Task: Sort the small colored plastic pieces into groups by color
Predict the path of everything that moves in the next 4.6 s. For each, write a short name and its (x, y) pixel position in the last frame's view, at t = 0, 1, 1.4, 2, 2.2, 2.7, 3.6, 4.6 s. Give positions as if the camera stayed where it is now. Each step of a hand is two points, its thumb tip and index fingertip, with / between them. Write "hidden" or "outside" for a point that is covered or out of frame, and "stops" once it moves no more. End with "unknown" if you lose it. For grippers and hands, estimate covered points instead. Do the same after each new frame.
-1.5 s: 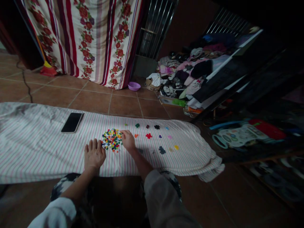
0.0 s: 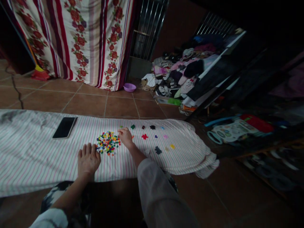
small yellow plastic piece: (119, 132) (167, 141) (174, 144) (173, 147) (173, 146) (173, 147) hidden hidden
right hand: (121, 133)/(117, 132) (168, 142)/(165, 140) (175, 146)/(172, 144) (176, 148)/(173, 146) (174, 147)/(172, 146) (173, 147)/(172, 146) (144, 136)/(141, 133) (98, 148)/(96, 149)

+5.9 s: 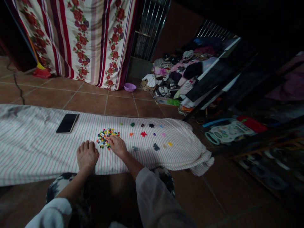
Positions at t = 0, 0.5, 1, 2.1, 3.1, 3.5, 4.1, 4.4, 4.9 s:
small purple plastic piece: (107, 139) (127, 136) (147, 134) (156, 133) stops
right hand: (109, 140)/(107, 140) (128, 139)/(125, 137) (148, 137)/(145, 134) (157, 136)/(153, 133) (158, 135)/(155, 132) (158, 135)/(155, 132) (142, 132)/(138, 130) (130, 136)/(125, 135) (117, 143)/(116, 141)

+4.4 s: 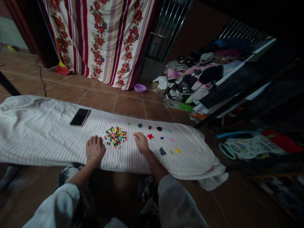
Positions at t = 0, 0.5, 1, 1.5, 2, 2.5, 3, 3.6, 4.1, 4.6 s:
small white plastic piece: hidden hidden (123, 139) (123, 140) (125, 139) (137, 140) (152, 147) (151, 149) (150, 149) hidden
right hand: (136, 137)/(132, 135) (124, 141)/(123, 139) (124, 141)/(122, 140) (124, 141)/(122, 139) (126, 142)/(123, 139) (137, 143)/(134, 141) (152, 149)/(150, 147) (151, 151)/(150, 147) stops

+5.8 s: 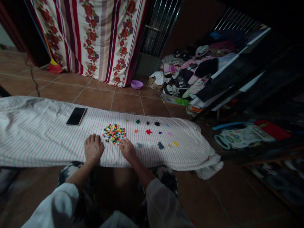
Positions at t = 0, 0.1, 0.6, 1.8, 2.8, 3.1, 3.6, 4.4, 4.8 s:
small light gray plastic piece: (119, 144) (119, 144) (120, 143) (139, 143) (139, 143) (139, 143) hidden hidden hidden
small orange plastic piece: hidden hidden hidden hidden hidden hidden hidden (119, 143) (124, 139)
right hand: (121, 145)/(118, 142) (121, 145)/(118, 143) (121, 145)/(119, 144) (141, 144)/(138, 142) (139, 145)/(137, 142) (138, 144)/(136, 141) (124, 146)/(121, 144) (119, 145)/(118, 145) (125, 142)/(121, 140)

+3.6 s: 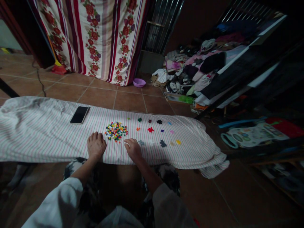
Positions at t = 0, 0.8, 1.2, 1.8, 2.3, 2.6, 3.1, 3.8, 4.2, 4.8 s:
small orange plastic piece: hidden (121, 141) (126, 137) (140, 130) (140, 130) (140, 129) (139, 129) hidden hidden hidden
right hand: (126, 144)/(123, 142) (121, 143)/(120, 143) (127, 140)/(123, 138) (141, 132)/(139, 131) (141, 131)/(139, 131) (141, 131)/(139, 131) (142, 130)/(139, 130) (125, 135)/(122, 133) (124, 135)/(121, 134) (126, 132)/(125, 132)

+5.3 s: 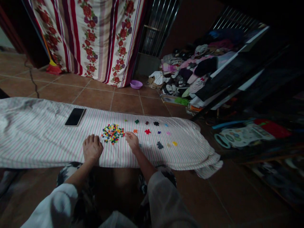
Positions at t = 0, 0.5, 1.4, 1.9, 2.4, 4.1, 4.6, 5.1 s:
small tan plastic piece: (125, 134) (132, 136) (166, 141) (169, 146) (170, 146) hidden (169, 145) (169, 145)
left hand: (99, 142)/(98, 138) (99, 142)/(99, 138) (99, 141)/(98, 138) (99, 141)/(98, 138) (99, 141)/(98, 138) (99, 142)/(99, 138) (102, 145)/(98, 137) (101, 158)/(101, 142)
right hand: (126, 134)/(125, 134) (131, 136)/(131, 137) (166, 141)/(165, 140) (171, 149)/(169, 147) (170, 148)/(170, 147) (158, 138)/(156, 136) (128, 140)/(124, 135) (127, 140)/(123, 134)

